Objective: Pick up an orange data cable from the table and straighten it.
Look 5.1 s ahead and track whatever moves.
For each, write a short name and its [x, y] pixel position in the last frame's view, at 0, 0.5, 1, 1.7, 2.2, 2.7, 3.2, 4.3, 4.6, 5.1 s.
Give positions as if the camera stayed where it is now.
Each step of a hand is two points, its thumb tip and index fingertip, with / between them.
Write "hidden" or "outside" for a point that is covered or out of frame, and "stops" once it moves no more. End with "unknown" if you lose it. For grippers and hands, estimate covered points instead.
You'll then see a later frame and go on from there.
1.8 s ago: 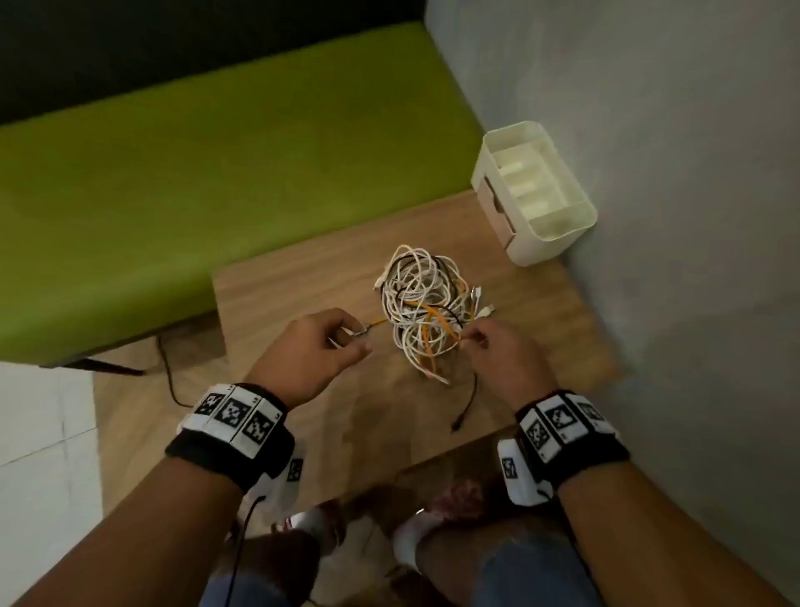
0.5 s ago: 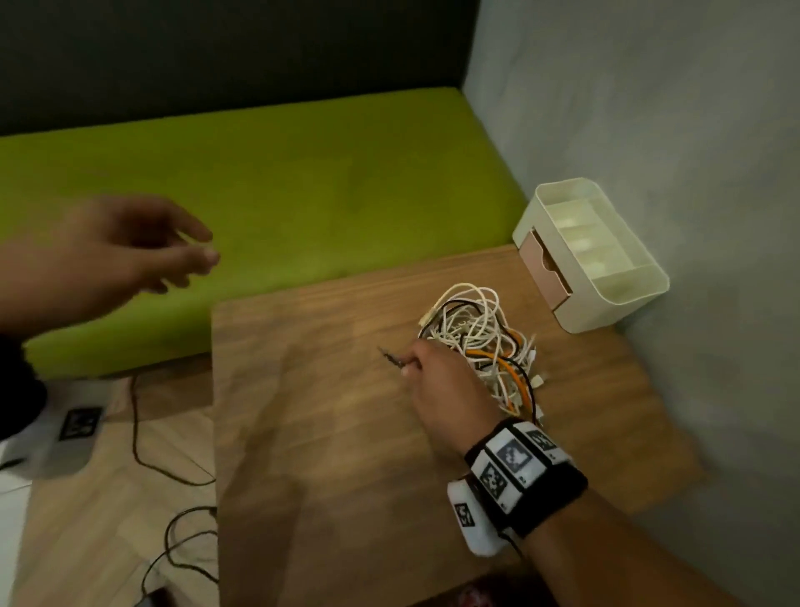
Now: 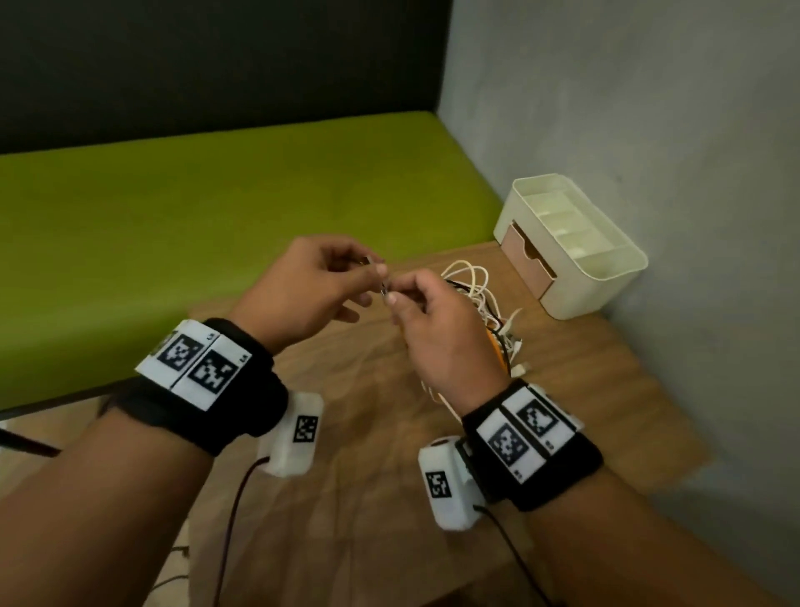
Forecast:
orange data cable: [496, 347] [383, 360] [410, 343] [404, 299] [430, 336] [426, 370] [419, 446] [357, 415] [372, 455] [422, 492]
tangle of white and black cables: [485, 313] [485, 313] [489, 302] [472, 333] [472, 333] [473, 331] [467, 332] [446, 344] [443, 347] [446, 333]
left hand: [385, 270]/[385, 270] [366, 277]/[376, 289] [378, 287]/[389, 314] [343, 275]/[355, 322] [404, 328]/[418, 327] [417, 360]/[379, 378] [428, 355]/[416, 381] [385, 315]/[387, 309] [427, 343]/[405, 379] [411, 302]/[386, 342]
right hand: [389, 290]/[385, 288] [365, 307]/[372, 305] [437, 323]/[436, 332] [468, 346]/[462, 338] [426, 354]/[435, 371] [450, 346]/[435, 322] [426, 349]/[414, 337] [423, 347]/[421, 348] [422, 346]/[417, 350] [437, 344]/[428, 330]

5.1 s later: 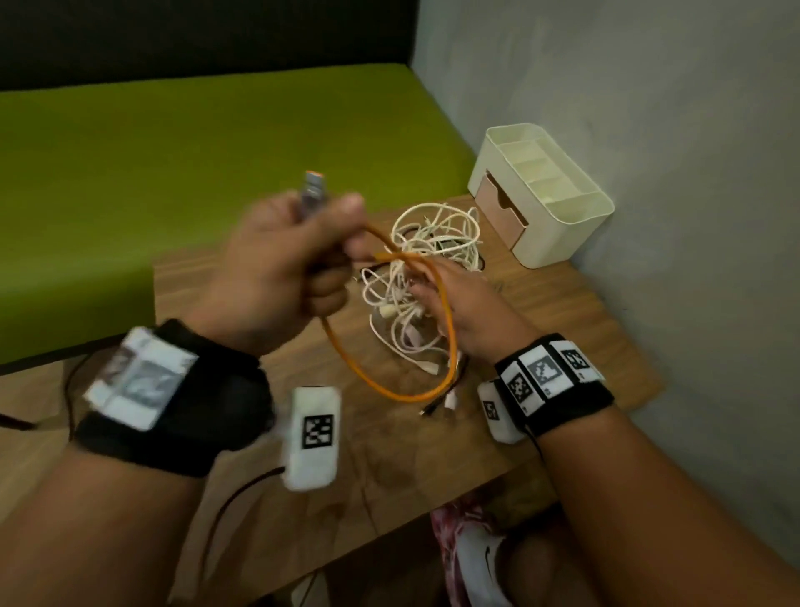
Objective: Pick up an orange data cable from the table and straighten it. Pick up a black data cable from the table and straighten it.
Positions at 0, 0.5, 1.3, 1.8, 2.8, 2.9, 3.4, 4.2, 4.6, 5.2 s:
orange data cable: [394, 395] [363, 352] [368, 358] [374, 402] [395, 403] [300, 279] [351, 371] [392, 457] [442, 566] [386, 554]
tangle of white and black cables: [420, 273] [445, 283] [446, 287] [437, 299] [437, 304] [437, 306] [431, 302] [449, 272] stops
left hand: [380, 212]/[356, 253] [381, 266]/[378, 276] [380, 212]/[375, 264] [409, 278]/[406, 283] [423, 283]/[428, 271] [427, 301]/[429, 291] [346, 180]/[352, 216] [487, 294]/[463, 297] [462, 395]/[534, 393] [457, 379]/[485, 340]
right hand: [411, 284]/[402, 272] [436, 288]/[426, 284] [438, 292]/[441, 262] [421, 282]/[419, 279] [421, 292]/[428, 287] [425, 295]/[431, 294] [433, 316]/[449, 306] [426, 429]/[447, 447] [465, 540]/[452, 442] outside

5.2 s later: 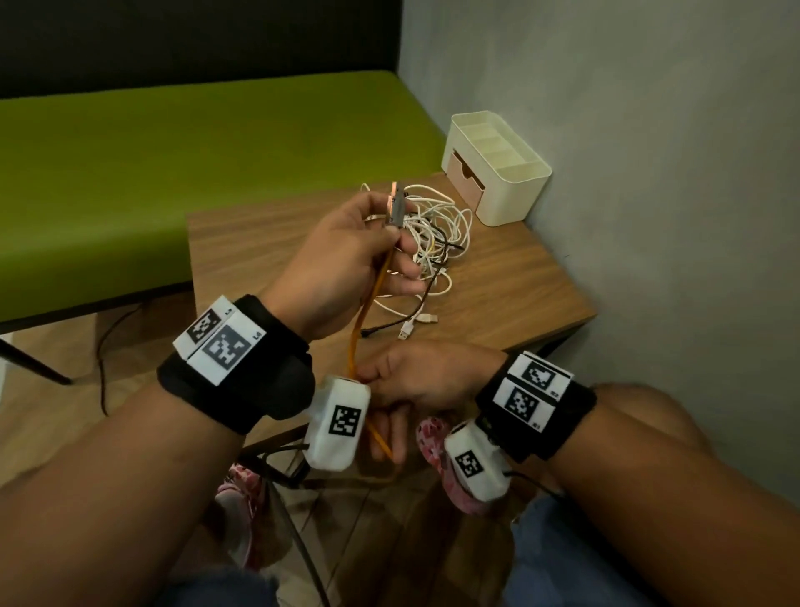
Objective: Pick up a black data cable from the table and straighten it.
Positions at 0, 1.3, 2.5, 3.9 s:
orange data cable: [355, 344] [370, 326] [372, 328] [337, 294]
short white data cable: hidden [377, 246] [370, 226] [355, 203]
tangle of white and black cables: [429, 235] [429, 235] [429, 235] [415, 221]
left hand: [396, 231]/[413, 209] [361, 219]/[362, 220] [361, 218]/[375, 218] [343, 182]/[332, 206]
right hand: [352, 400]/[355, 418] [400, 233]/[394, 235] [377, 233]/[376, 236] [387, 250]/[387, 253]

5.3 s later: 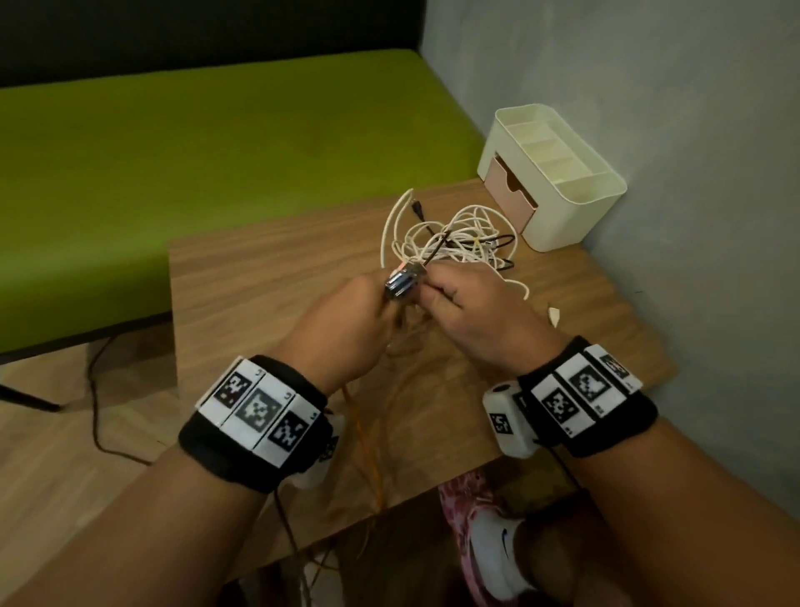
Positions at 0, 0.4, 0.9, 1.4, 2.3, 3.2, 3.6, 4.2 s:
orange data cable: [366, 444] [342, 401] [348, 433] [390, 441] [386, 438] [396, 433] [396, 431] [403, 419]
short white data cable: [410, 307] [361, 272] [374, 375] [415, 458] [445, 467] [446, 449] [445, 447] [452, 442]
long white data cable: [554, 318] [554, 318] [554, 318] [554, 318] [554, 318] [493, 374] [501, 380] [504, 336]
tangle of white and black cables: [460, 240] [464, 247] [463, 264] [463, 264] [466, 249] stops
left hand: [408, 288]/[404, 315] [328, 189]/[322, 241] [346, 242]/[361, 285] [413, 267]/[389, 305] [412, 294]/[407, 318] [411, 274]/[400, 307] [406, 272]/[398, 306] [396, 256]/[403, 289]
right hand: [412, 285]/[417, 298] [437, 283]/[440, 301] [431, 404]/[420, 402] [385, 381]/[380, 361] [438, 289]/[441, 287] [497, 325]/[504, 329] [522, 326]/[540, 336] [488, 274]/[509, 272]

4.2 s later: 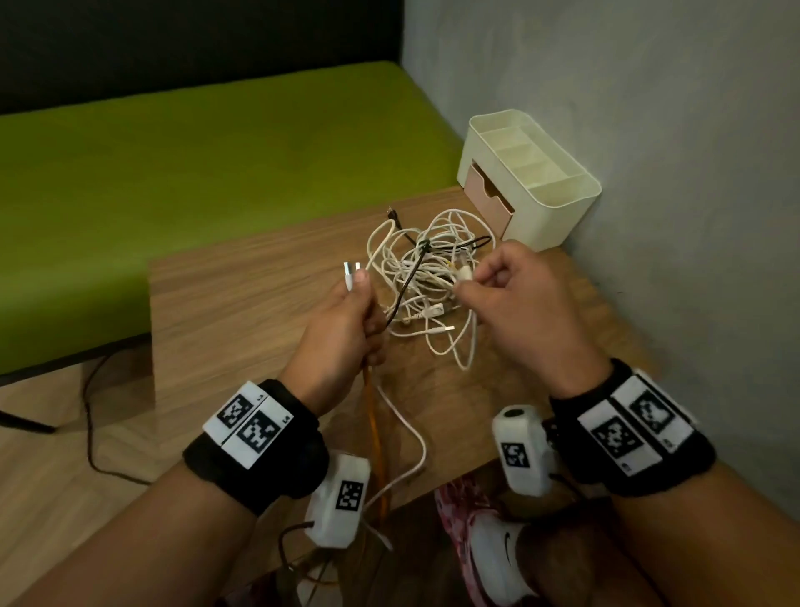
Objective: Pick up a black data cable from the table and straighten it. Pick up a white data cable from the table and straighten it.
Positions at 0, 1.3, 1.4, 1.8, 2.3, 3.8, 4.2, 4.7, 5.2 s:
orange data cable: [374, 432] [348, 436] [354, 442] [348, 437] [345, 441] [332, 436] [345, 453] [326, 433] [346, 456]
short white data cable: [422, 453] [398, 439] [403, 448] [406, 467] [366, 446] [373, 447] [373, 462] [361, 455] [359, 453]
long white data cable: [468, 344] [386, 343] [384, 362] [389, 372] [361, 319] [351, 335] [391, 367] [360, 358] [362, 365]
tangle of white and black cables: [429, 269] [429, 269] [429, 269] [441, 255] [435, 263] [426, 281] [431, 275] [417, 296] [421, 281]
left hand: [363, 268]/[370, 300] [399, 297]/[370, 308] [420, 324]/[401, 328] [415, 325]/[401, 336] [343, 276]/[361, 266] [331, 256]/[340, 290] [369, 314]/[373, 331] [336, 273]/[340, 305] [353, 316]/[367, 330]
right hand: [454, 282]/[475, 279] [427, 309]/[436, 312] [418, 309]/[424, 314] [422, 320]/[424, 334] [406, 303]/[415, 331] [413, 279]/[411, 306] [388, 300]/[404, 314] [411, 278]/[407, 288] [388, 295]/[387, 299]

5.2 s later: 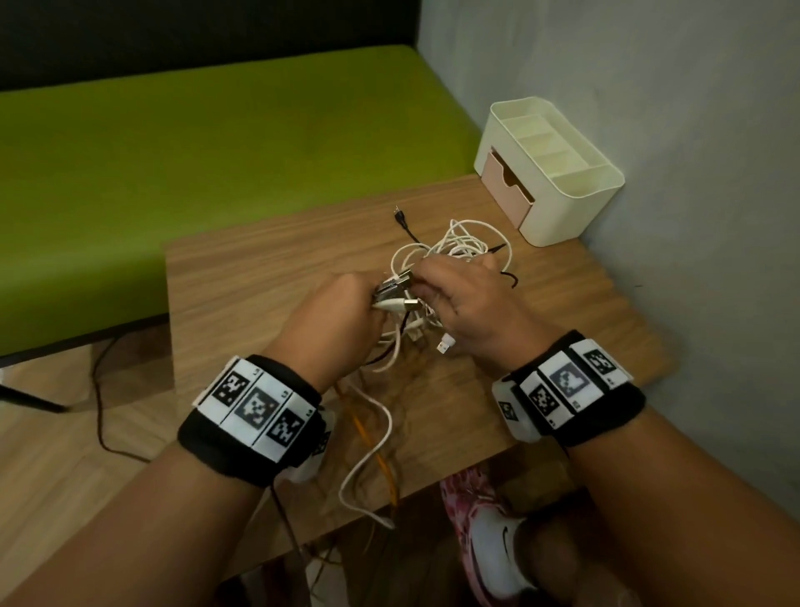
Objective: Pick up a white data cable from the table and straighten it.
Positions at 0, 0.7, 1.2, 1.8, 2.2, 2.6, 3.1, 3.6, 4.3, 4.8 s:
orange data cable: [369, 441] [353, 411] [353, 428] [374, 458] [351, 391] [359, 403] [366, 404] [377, 432] [370, 415] [363, 432]
short white data cable: [382, 438] [382, 431] [376, 437] [377, 445] [374, 416] [381, 429] [391, 439] [392, 438] [392, 429] [367, 423]
long white data cable: [390, 350] [369, 250] [359, 338] [282, 285] [366, 244] [370, 241] [367, 349] [288, 277] [274, 278] [297, 242]
tangle of white and black cables: [444, 269] [432, 275] [434, 284] [446, 272] [430, 277] [426, 272] [424, 284] [426, 279] [420, 277] [419, 282]
left hand: [376, 302]/[392, 316] [335, 228]/[341, 266] [363, 271]/[369, 301] [387, 310]/[397, 315] [331, 212]/[343, 248] [341, 226]/[350, 262] [370, 234]/[378, 273] [415, 289]/[390, 310] [419, 285]/[403, 253] [410, 292]/[404, 266]
right hand: [412, 282]/[409, 286] [448, 284]/[442, 276] [416, 288]/[418, 287] [416, 295]/[412, 291] [417, 314]/[427, 307] [413, 290]/[429, 318] [402, 317]/[398, 305] [420, 282]/[427, 292] [436, 258]/[429, 260] [408, 284]/[402, 283]

